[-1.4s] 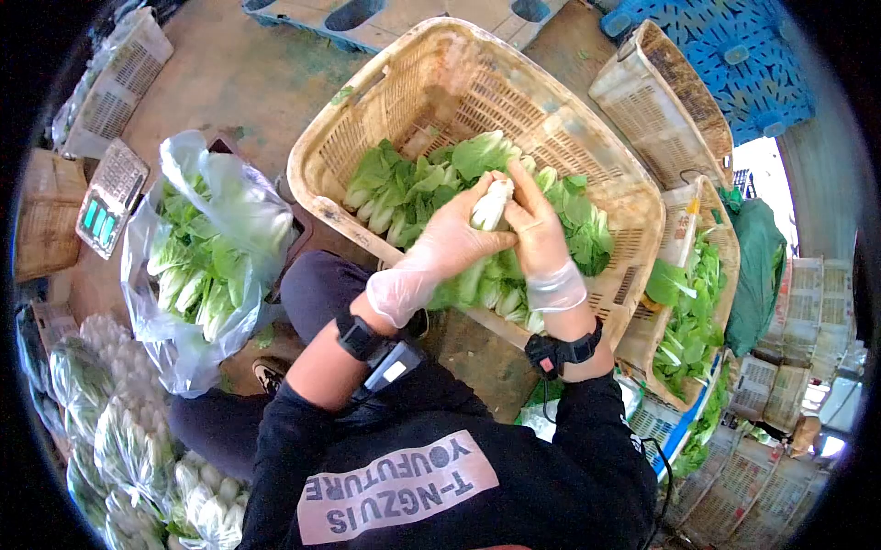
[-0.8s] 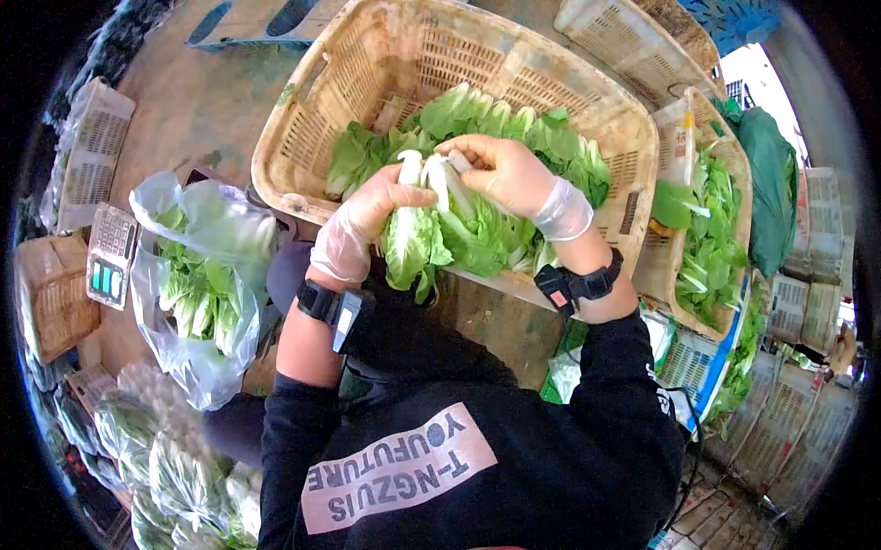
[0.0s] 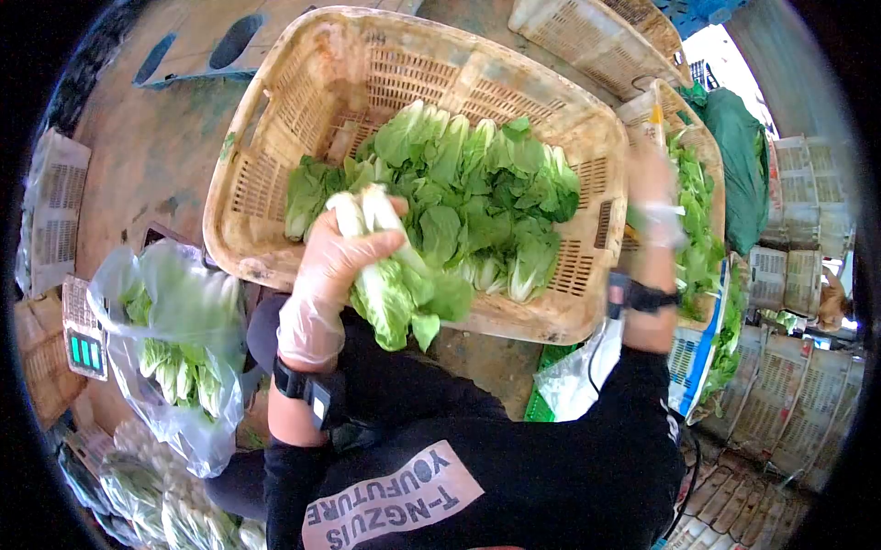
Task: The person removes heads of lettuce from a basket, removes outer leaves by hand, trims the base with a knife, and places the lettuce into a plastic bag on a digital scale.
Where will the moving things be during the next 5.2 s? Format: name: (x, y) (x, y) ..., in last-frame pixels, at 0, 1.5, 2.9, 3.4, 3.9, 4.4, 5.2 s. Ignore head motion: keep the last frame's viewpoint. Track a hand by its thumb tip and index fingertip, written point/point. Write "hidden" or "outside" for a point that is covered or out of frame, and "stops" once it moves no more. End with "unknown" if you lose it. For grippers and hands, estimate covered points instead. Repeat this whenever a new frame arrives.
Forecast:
bunch of lettuce heads: (390, 268) (369, 345) (378, 447) (346, 470) (261, 464) (155, 446) (150, 384)
single lettuce head: hidden (449, 278) (410, 362) (341, 432) hidden hidden hidden
clear plastic bag of lettuce: (172, 346) (172, 346) (172, 346) (172, 346) (172, 346) (172, 346) (178, 375)
left hand: (402, 236)/(397, 202) (379, 308)/(408, 269) (356, 436)/(340, 368) (306, 485)/(274, 415) (308, 520)/(183, 430) (191, 424)/(172, 433) (161, 476)/(159, 466)
right hand: (618, 142)/(629, 139) (429, 214)/(437, 196) (417, 367)/(417, 333) (342, 427)/(316, 401) (297, 481)/(251, 398) (157, 449)/(87, 412) (158, 386)/(140, 369)

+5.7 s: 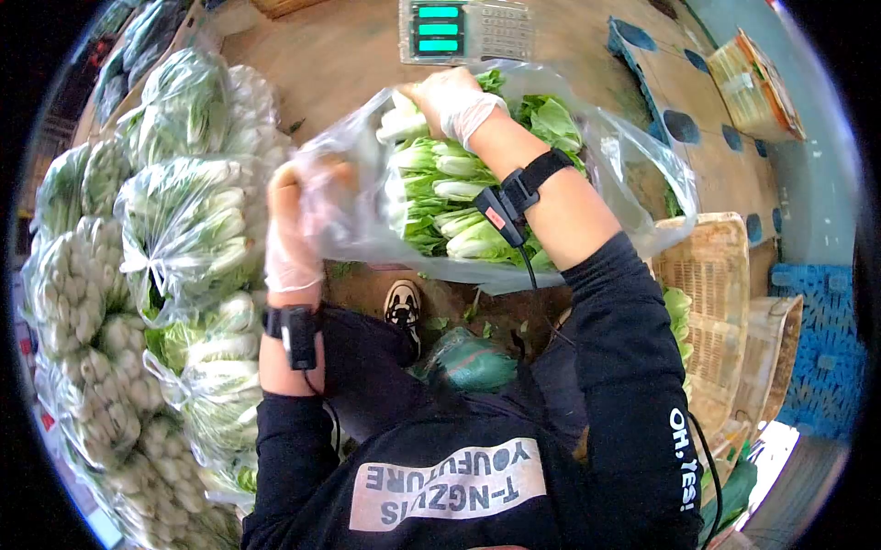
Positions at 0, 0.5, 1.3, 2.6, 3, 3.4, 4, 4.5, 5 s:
bunch of lettuce heads: (440, 121) (452, 140) (454, 138) hidden hidden hidden hidden hidden hidden
clear plastic bag of lettuce: (482, 181) (477, 155) (481, 160) stops
bunch of lettuce heads: hidden hidden hidden (673, 312) (669, 308) (675, 308) (757, 324) (673, 379) (577, 467)
left hand: (315, 171)/(337, 162) (282, 76)/(285, 91) (300, 103)/(330, 94) (720, 352)/(706, 340) (715, 310)/(709, 301) (682, 298)/(678, 271) (740, 344)/(763, 291) (717, 353)/(721, 321) (600, 467)/(648, 413)
right hand: (435, 118)/(410, 89) (413, 142)/(389, 122) (402, 163)/(397, 117) (697, 318)/(692, 323) (690, 309)/(692, 332) (687, 301)/(692, 322) (757, 326)/(776, 340) (679, 431)/(733, 405) (650, 454)/(664, 419)

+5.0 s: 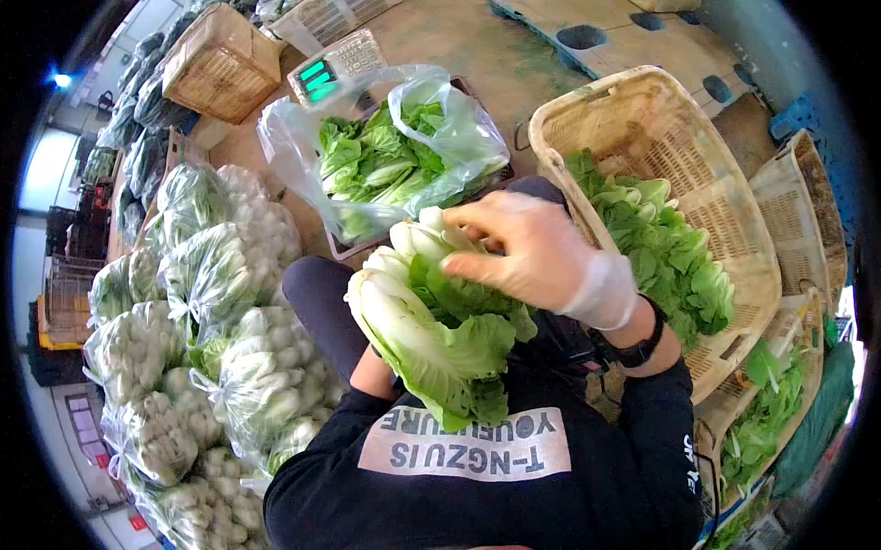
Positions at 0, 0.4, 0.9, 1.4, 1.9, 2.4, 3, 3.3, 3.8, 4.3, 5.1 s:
clear plastic bag of lettuce: (385, 151) (385, 151) (385, 151) (385, 151) (385, 151) (385, 151) (385, 151) (385, 151) (385, 151) (374, 159) (342, 144)
bunch of lettuce heads: (438, 316) (413, 315) (407, 314) (414, 311) (415, 306) (443, 300) (364, 148) (358, 182) (381, 185) (366, 195) (373, 200)
torn lettuce leaf: hidden (517, 252) (429, 262) (467, 225) (670, 262) hidden hidden hidden hidden hidden hidden
left hand: (373, 264)/(450, 215) (342, 284)/(426, 213) (331, 306)/(414, 212) (353, 266)/(454, 212) (415, 262)/(485, 224) (420, 255)/(477, 225) (339, 151)/(358, 136) (325, 201)/(346, 188) (365, 220)/(372, 223) (296, 201)/(284, 208) (196, 178)/(243, 157)
right hand: (459, 250)/(459, 208) (504, 160)/(482, 180) (449, 268)/(441, 234) (469, 221)/(462, 201) (689, 275)/(694, 263) (552, 368)/(548, 230) (323, 131)/(320, 120) (329, 194)/(323, 179) (343, 214)/(326, 183) (365, 224)/(330, 193) (362, 219)/(337, 194)

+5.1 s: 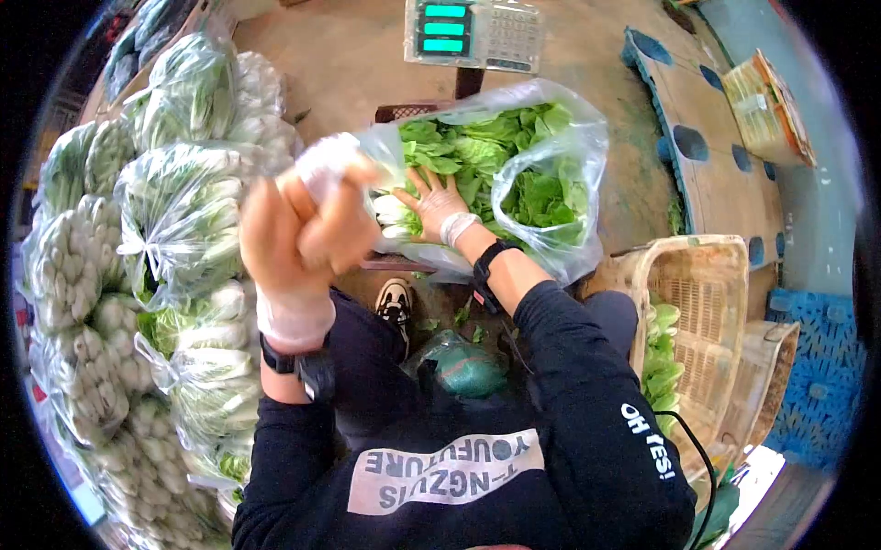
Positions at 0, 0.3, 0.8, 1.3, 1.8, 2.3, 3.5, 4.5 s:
bunch of lettuce heads: hidden hidden hidden (657, 313) (653, 312) (699, 337) (518, 436) (517, 431)
left hand: (231, 177)/(364, 168) (288, 156)/(347, 137) (282, 159)/(306, 118) (617, 321)/(604, 300) (625, 301)/(610, 293) (630, 312)/(620, 301) (539, 406)/(567, 404) (529, 381)/(558, 400)
right hand: (415, 235)/(397, 186) (410, 242)/(394, 187) (633, 359)/(633, 317) (656, 318)/(654, 321) (654, 313)/(658, 317) (707, 357)/(724, 350) (638, 419)/(612, 383) (600, 397)/(589, 391)

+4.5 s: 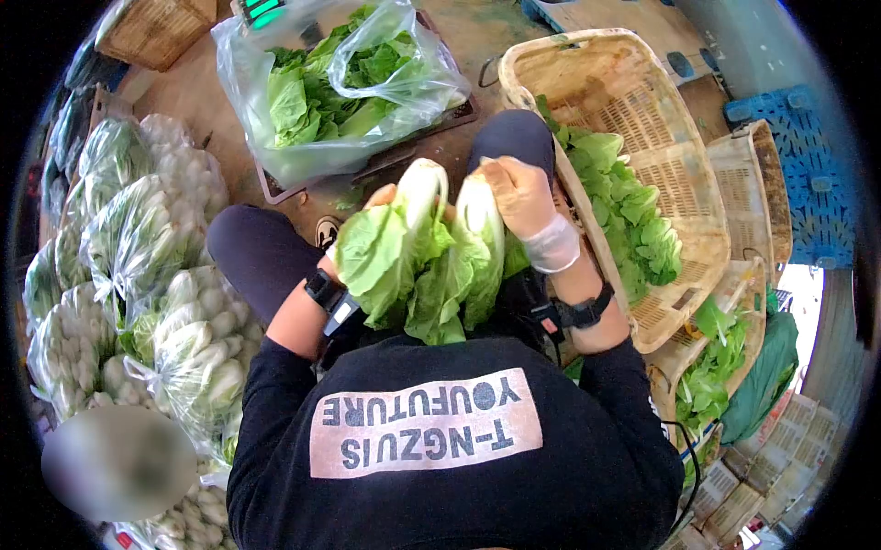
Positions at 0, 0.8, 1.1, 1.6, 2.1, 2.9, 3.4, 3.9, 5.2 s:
bunch of lettuce heads: (420, 250) (430, 227) (405, 220) (411, 237) (403, 238) (397, 236) (402, 248) (406, 227) (336, 155)
loose outer lettuce leaves: hidden (548, 260) (518, 256) (537, 255) (528, 256) (511, 248) (506, 248) (503, 248) (586, 230)
left hand: (394, 183)/(439, 192) (418, 182)/(453, 173) (386, 157)/(430, 171) (389, 175)/(429, 183) (397, 171)/(441, 187) (395, 165)/(432, 174) (403, 167)/(428, 183) (416, 151)/(439, 169) (312, 150)/(341, 136)
right hand: (480, 162)/(479, 175) (495, 187)/(490, 165) (469, 170)/(465, 149) (464, 182)/(466, 172) (482, 184)/(480, 179) (439, 179)/(436, 158) (457, 187)/(455, 173) (451, 156)/(453, 155) (620, 167)/(602, 155)

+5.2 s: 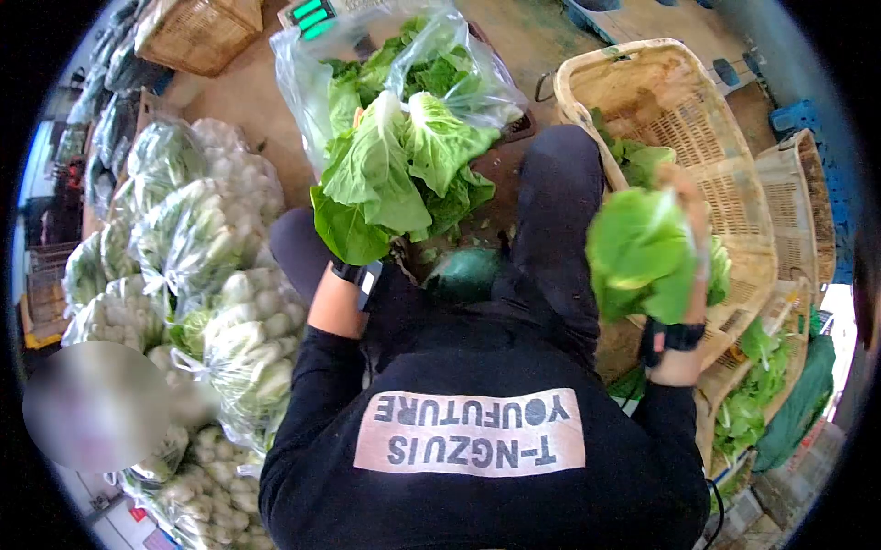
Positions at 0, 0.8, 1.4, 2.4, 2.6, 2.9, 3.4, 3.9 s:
bunch of lettuce heads: (399, 172) (332, 186) (370, 198) (479, 197) (486, 199) (374, 172) (450, 283) (483, 274)
single lettuce head: hidden (668, 310) (668, 310) (692, 267) (709, 238) (559, 211) (539, 263) (568, 274)
left hand: (377, 167)/(404, 152) (294, 216)/(276, 204) (324, 219)/(313, 203) (451, 137)/(478, 118) (457, 138)/(501, 119) (345, 88)/(464, 69) (474, 235)/(512, 226) (520, 228)/(553, 235)
right hand: (676, 192)/(659, 178) (788, 401)/(802, 412) (770, 371)/(770, 370) (706, 273)/(704, 240) (730, 266)/(734, 205) (620, 186)/(573, 113) (555, 212)/(551, 193) (610, 226)/(607, 221)

